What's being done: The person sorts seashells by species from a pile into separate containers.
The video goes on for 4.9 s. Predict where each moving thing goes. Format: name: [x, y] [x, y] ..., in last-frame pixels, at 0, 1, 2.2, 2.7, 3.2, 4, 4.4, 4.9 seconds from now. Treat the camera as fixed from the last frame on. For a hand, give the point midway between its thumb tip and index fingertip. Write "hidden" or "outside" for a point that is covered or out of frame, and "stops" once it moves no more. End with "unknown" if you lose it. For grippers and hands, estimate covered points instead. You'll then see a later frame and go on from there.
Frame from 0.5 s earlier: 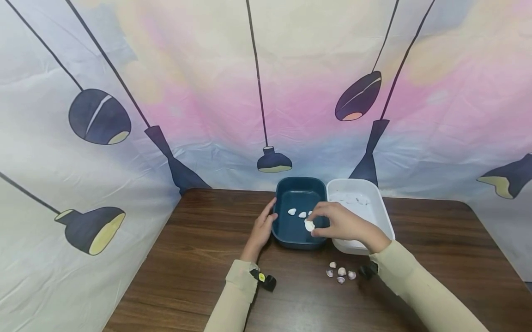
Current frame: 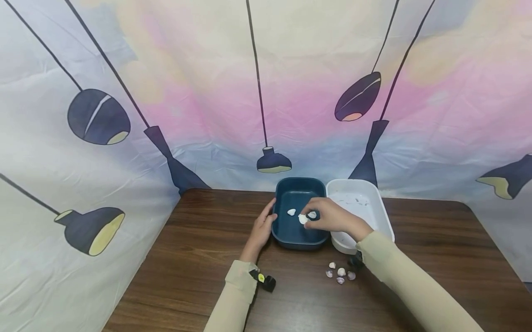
right hand: [296, 222] [286, 219] [288, 224] [288, 222] [298, 221] [321, 237] [331, 256] [339, 278]

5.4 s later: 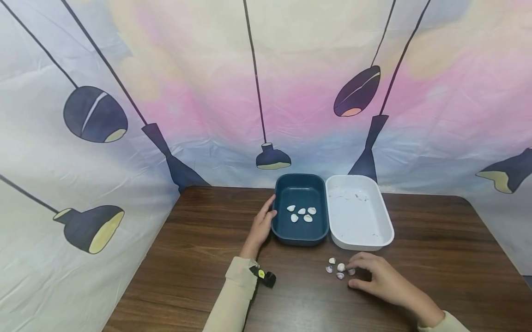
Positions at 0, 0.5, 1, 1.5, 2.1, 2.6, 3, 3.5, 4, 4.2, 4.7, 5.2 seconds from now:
small purple seashell: [352, 271] [351, 270] [351, 270] [350, 272] [352, 254] [352, 228] [347, 216] [342, 205] [341, 201] [340, 201] [338, 202] [338, 206]
right hand: [340, 278] [342, 274] [342, 273] [342, 275] [343, 257] [343, 232] [340, 219] [335, 207] [334, 202] [333, 201] [331, 204] [331, 208]

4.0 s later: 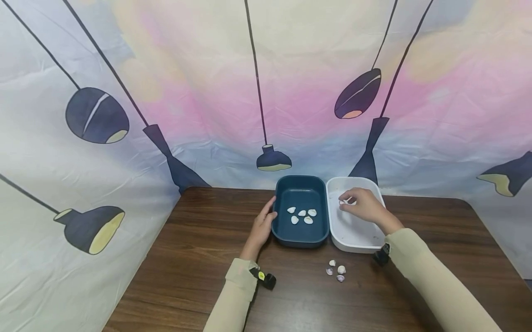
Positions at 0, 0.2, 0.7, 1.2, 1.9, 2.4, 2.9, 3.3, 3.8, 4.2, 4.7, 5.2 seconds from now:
right hand: [334, 204] [333, 203] [332, 206] [332, 210] [335, 210] [335, 209] [334, 227] [334, 244] [332, 263] [332, 271] stops

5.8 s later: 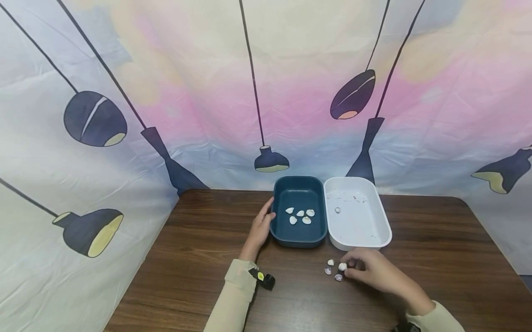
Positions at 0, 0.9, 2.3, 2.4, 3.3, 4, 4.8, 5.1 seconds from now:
round cream seashell: [343, 267] [349, 243] [348, 211] stops
right hand: [336, 270] [344, 247] [341, 214] [340, 214] [342, 215] [342, 213] [344, 222] [341, 231]

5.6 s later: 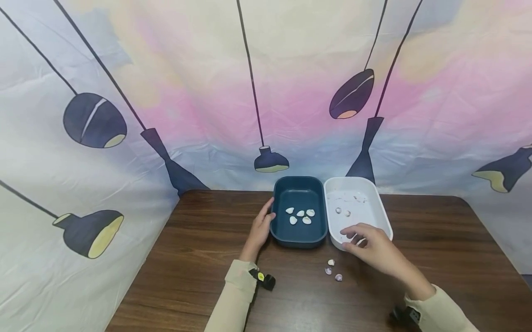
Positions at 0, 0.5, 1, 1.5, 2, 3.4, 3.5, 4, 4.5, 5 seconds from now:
small pinkish-white seashell: [331, 262] [331, 262] [331, 262] [331, 262] [331, 263] [337, 246] [339, 243] [351, 226] [355, 221] [353, 216]
right hand: [336, 241] [330, 259] [326, 268] [323, 266] [324, 266] [331, 249] [333, 246] [343, 232] [346, 226] [348, 220]

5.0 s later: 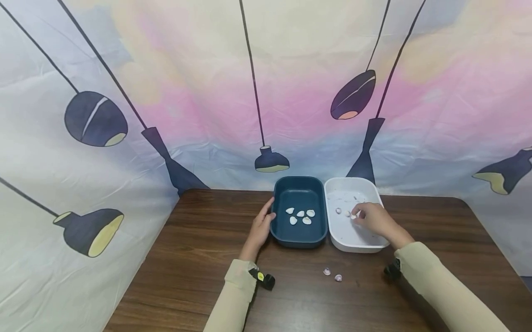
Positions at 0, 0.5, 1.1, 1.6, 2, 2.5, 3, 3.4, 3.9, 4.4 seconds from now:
right hand: [348, 220] [349, 218] [350, 215] [349, 214] [345, 213] [342, 215] [338, 226] [333, 239] [329, 253] [329, 265]

